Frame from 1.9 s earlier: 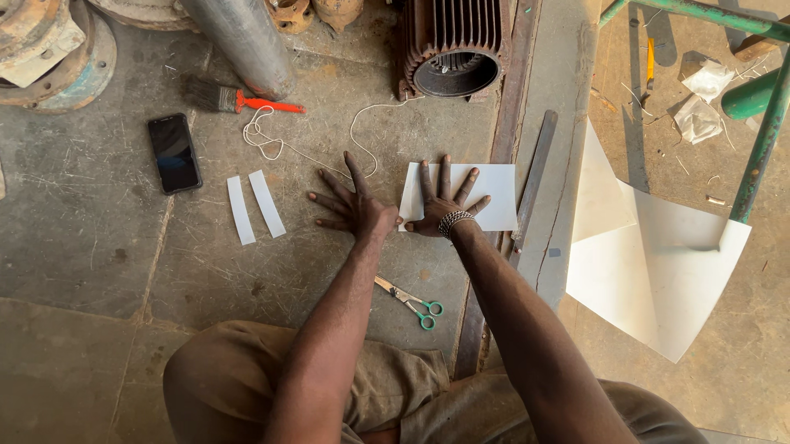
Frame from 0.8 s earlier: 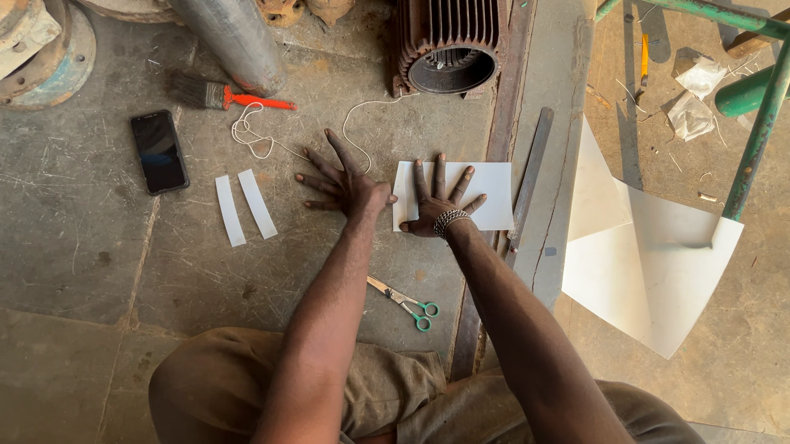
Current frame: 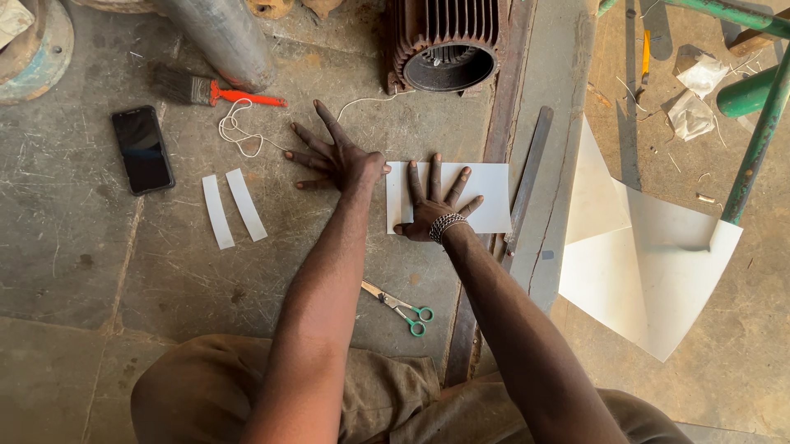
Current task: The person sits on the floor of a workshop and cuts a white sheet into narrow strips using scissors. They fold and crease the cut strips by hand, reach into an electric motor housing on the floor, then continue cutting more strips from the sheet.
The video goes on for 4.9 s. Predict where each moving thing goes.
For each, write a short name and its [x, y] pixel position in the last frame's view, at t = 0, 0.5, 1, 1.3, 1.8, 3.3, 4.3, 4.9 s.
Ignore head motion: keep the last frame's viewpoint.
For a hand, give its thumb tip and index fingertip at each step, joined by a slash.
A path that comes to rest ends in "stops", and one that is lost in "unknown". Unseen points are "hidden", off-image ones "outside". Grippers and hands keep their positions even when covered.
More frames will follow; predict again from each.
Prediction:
white rectangular sheet: [449, 197] [446, 195] [444, 195] [443, 192] [447, 187] [453, 187] [466, 192] [467, 196]
white string: [263, 138] [263, 138] [263, 138] [263, 138] [263, 138] [339, 231] [392, 244] [391, 237]
left hand: [381, 160]/[310, 102] [382, 162]/[333, 82] [380, 183]/[359, 103] [379, 208]/[360, 124] [384, 228]/[358, 148] [363, 200]/[354, 193] [430, 272]/[394, 227] [419, 265]/[393, 231]
right hand: [394, 237]/[410, 165] [391, 235]/[406, 163] [387, 233]/[404, 161] [385, 231]/[404, 159] [386, 227]/[406, 152] [400, 226]/[420, 158] [403, 195]/[436, 173] [401, 207]/[410, 161]

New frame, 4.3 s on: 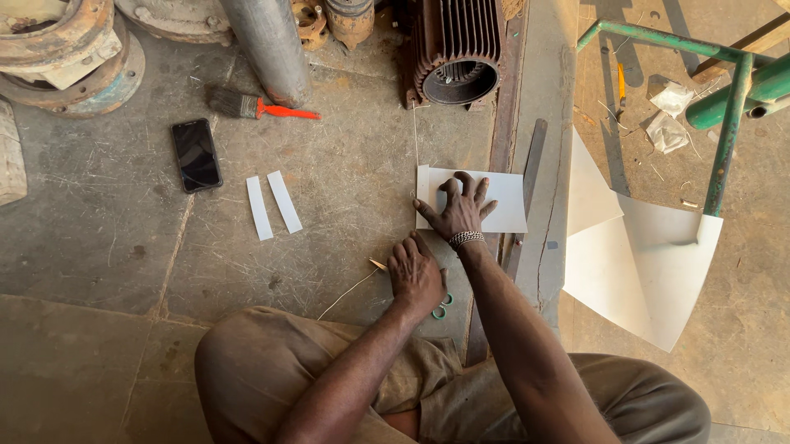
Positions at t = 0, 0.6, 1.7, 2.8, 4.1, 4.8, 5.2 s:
white rectangular sheet: [473, 200] [474, 204] [473, 213] [470, 206] [466, 215] [481, 187] [492, 195]
white string: [412, 237] [410, 233] [376, 190] [353, 150] stops
narrow white strip: [284, 201] [284, 201] [284, 201] [286, 216] [425, 221] [417, 217] [424, 209]
narrow white strip: hidden hidden [425, 196] [364, 142] stops
left hand: [443, 272]/[409, 231] [432, 266]/[407, 237] [379, 195]/[367, 196] [317, 189]/[300, 149] [433, 221]/[419, 222] [422, 212]/[424, 208] [428, 204]/[429, 207]
right hand: [416, 203]/[445, 185] [414, 215]/[421, 175] [413, 245]/[419, 182] [404, 239]/[430, 174] [444, 214]/[448, 175] [444, 247]/[438, 245] [441, 250]/[439, 247]

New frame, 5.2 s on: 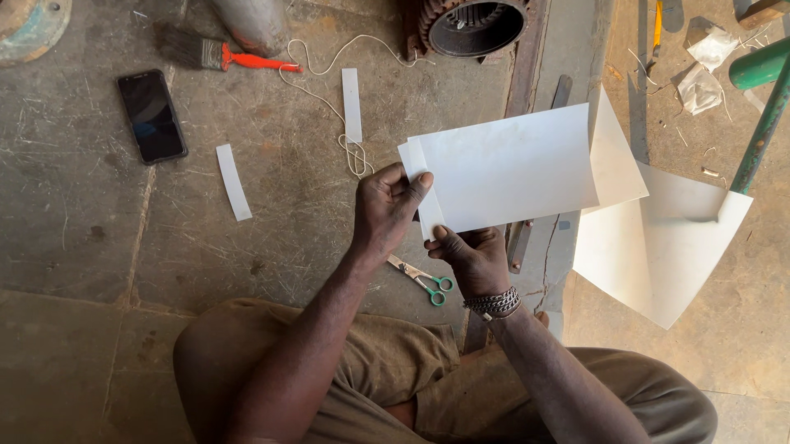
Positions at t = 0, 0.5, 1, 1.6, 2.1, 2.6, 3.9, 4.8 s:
white rectangular sheet: [502, 169] [499, 170] [497, 165] [497, 167] [497, 166] [495, 165] [498, 168] [454, 76]
narrow white strip: [425, 191] [424, 189] [424, 187] [427, 185] [425, 186] [424, 185] [428, 179] [371, 107]
green-handled scissors: [418, 277] [418, 277] [418, 277] [418, 277] [418, 277] [418, 277] [418, 277] [430, 264]
left hand: [428, 179]/[429, 181] [429, 172]/[422, 184] [421, 168]/[424, 175] [417, 167]/[424, 165] [416, 166]/[422, 163] [414, 166]/[420, 163] [426, 204]/[423, 203] [378, 142]/[377, 139]
right hand: [441, 230]/[438, 225] [436, 232]/[435, 225] [439, 230]/[437, 223] [439, 229]/[437, 222] [439, 229]/[438, 221] [441, 230]/[438, 222] [442, 222]/[437, 218] [456, 285]/[456, 280]

